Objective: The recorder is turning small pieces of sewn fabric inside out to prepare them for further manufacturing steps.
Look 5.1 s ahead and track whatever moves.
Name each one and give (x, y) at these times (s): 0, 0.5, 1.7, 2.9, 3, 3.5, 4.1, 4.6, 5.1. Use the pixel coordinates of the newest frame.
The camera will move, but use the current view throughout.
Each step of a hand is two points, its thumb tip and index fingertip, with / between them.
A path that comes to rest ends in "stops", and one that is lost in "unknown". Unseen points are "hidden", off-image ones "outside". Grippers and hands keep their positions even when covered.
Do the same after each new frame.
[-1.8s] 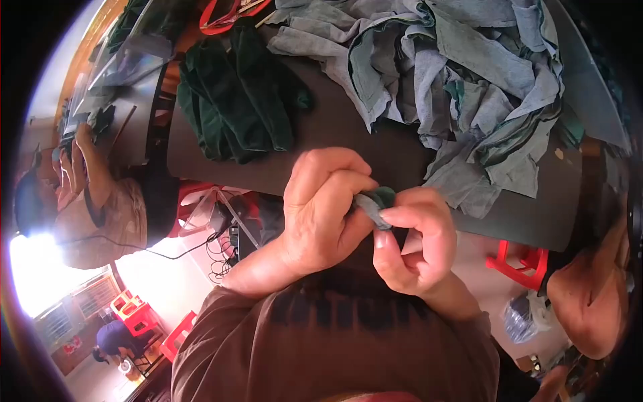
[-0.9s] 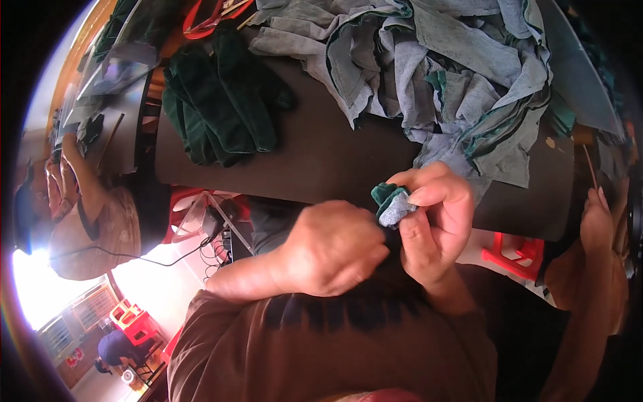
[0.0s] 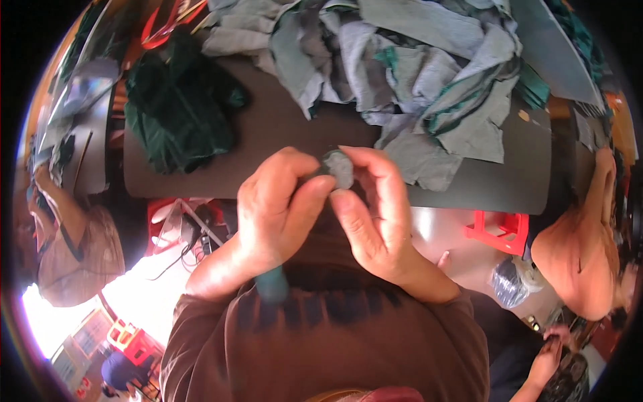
green and grey sewn fabric piece: (337, 171) (336, 207) (189, 104) stops
green and grey sewn fabric piece: (467, 121) (467, 121) (467, 121) (472, 127) (463, 136) (430, 152) (450, 167) (384, 158) (377, 157)
left hand: (328, 184)/(317, 178) (292, 198)/(298, 212) (132, 71)/(121, 49) (396, 157)/(429, 143) (379, 171)/(417, 151) (345, 172)/(381, 149) (402, 230)/(421, 191) (362, 200)/(360, 175) (348, 202)/(349, 175)
right hand: (332, 197)/(344, 153) (355, 190)/(345, 188) (285, 245)/(280, 225) (345, 241)/(338, 230) (378, 231)/(370, 223) (448, 157)/(450, 135) (448, 195)/(459, 182) (378, 194)/(380, 179) (365, 197)/(377, 190)

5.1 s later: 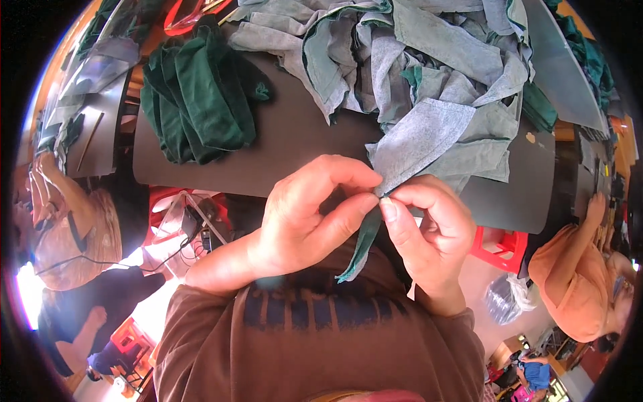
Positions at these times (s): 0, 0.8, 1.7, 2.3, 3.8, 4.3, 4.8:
green and grey sewn fabric piece: (400, 169) (392, 184) (404, 168) (375, 180) (383, 212) (379, 216) (355, 213)
left hand: (364, 208)/(370, 183) (372, 194)/(371, 193) (332, 272)/(379, 175) (347, 289)/(381, 231) (331, 229)/(369, 197) (346, 249)/(392, 232) (365, 243)/(384, 206)
right hand: (382, 205)/(394, 200) (392, 211)/(403, 210) (372, 214)/(384, 212) (423, 215)/(400, 190) (357, 223)/(345, 166) (344, 231)/(330, 201) (359, 252)/(350, 167)

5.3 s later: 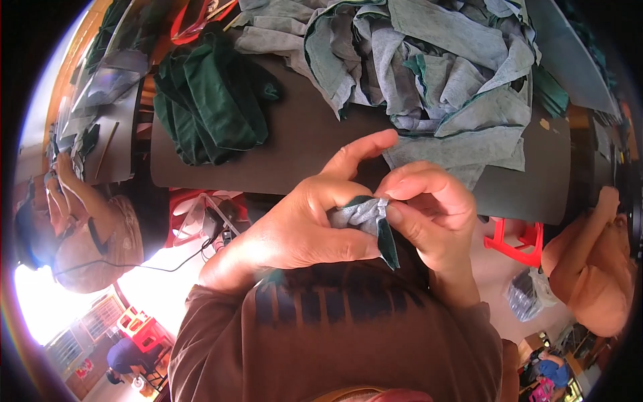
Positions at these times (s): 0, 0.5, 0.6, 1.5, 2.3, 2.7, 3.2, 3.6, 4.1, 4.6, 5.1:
green and grey sewn fabric piece: (367, 217) (359, 213) (358, 214) (368, 210) (373, 228) (353, 218) (379, 218) (408, 235) (441, 212) (454, 194) (402, 146)
left hand: (375, 254)/(383, 235) (365, 238)/(375, 215) (362, 230)/(371, 212) (366, 207)/(368, 192) (356, 255)/(350, 197) (361, 196)/(345, 177) (286, 165)/(320, 182) (362, 227)/(362, 204) (366, 229)/(375, 214) (366, 239)/(410, 212) (365, 253)/(390, 177)
right hand: (388, 214)/(391, 190) (384, 216)/(388, 192) (383, 221)/(390, 198) (375, 220)/(385, 207) (387, 215)/(412, 196) (367, 242)/(383, 172) (424, 220)/(393, 208) (426, 206)/(393, 205) (426, 214)/(403, 197) (453, 203)/(403, 172) (389, 216)/(395, 197)

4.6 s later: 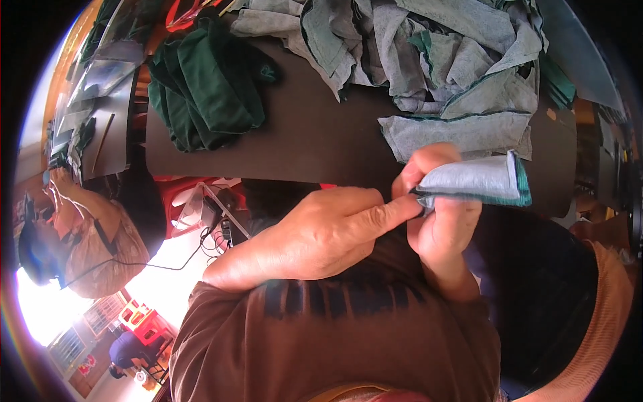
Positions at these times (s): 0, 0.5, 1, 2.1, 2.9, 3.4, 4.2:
green and grey sewn fabric piece: (462, 183) (407, 130) (412, 159) (396, 193) (407, 205) (377, 206) (362, 207)
left hand: (368, 229)/(415, 201) (367, 243)/(394, 163) (371, 287)/(402, 194) (353, 232)/(401, 199) (395, 273)/(425, 212) (388, 242)/(397, 217) (366, 240)/(383, 219)
right hand: (462, 192)/(408, 158) (392, 205)/(399, 184) (364, 241)/(366, 218) (374, 216)/(336, 158) (401, 209)/(361, 178) (382, 246)/(366, 155) (383, 222)/(389, 199)

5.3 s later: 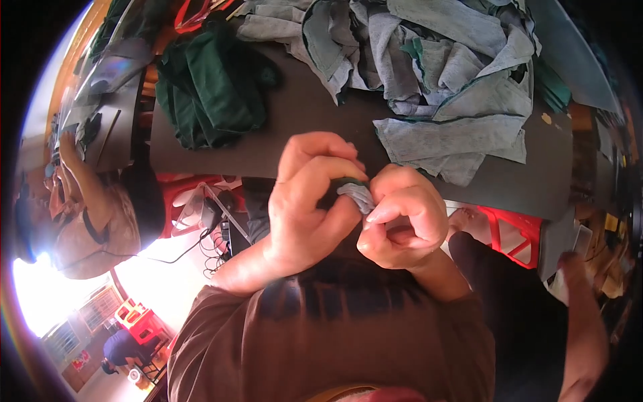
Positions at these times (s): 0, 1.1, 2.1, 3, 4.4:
green and grey sewn fabric piece: (355, 195) (363, 204) (370, 208) (372, 192) (220, 88)
left hand: (348, 193)/(358, 177) (360, 211)/(363, 189) (353, 225)/(367, 191) (352, 181)/(356, 163) (237, 84)/(224, 48)
right hand: (366, 216)/(377, 211) (374, 214)/(386, 203) (377, 209)/(390, 193) (380, 206)/(358, 180) (307, 234)/(302, 229)

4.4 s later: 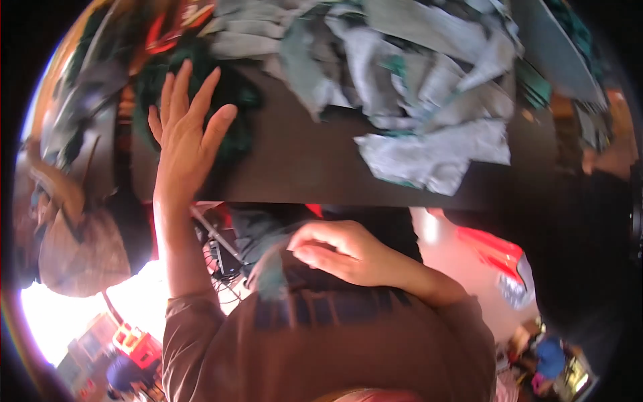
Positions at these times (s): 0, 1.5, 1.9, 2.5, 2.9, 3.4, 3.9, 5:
green and grey sewn fabric piece: (432, 151) (416, 212) (413, 198) (340, 205) (350, 213) (354, 206) (362, 192) (390, 177)
left hand: (226, 104)/(211, 67) (361, 244)/(365, 200) (357, 236)/(353, 226) (352, 244)/(338, 235) (346, 235)/(337, 231) (353, 220)/(351, 223) (356, 238)/(361, 222) (346, 231)/(376, 189)
right hand: (305, 253)/(300, 248) (393, 236)/(390, 220) (394, 236)/(396, 212) (363, 243)/(368, 237) (363, 239)/(369, 241) (364, 234)/(376, 235) (373, 227)/(385, 227) (373, 215)/(386, 213)

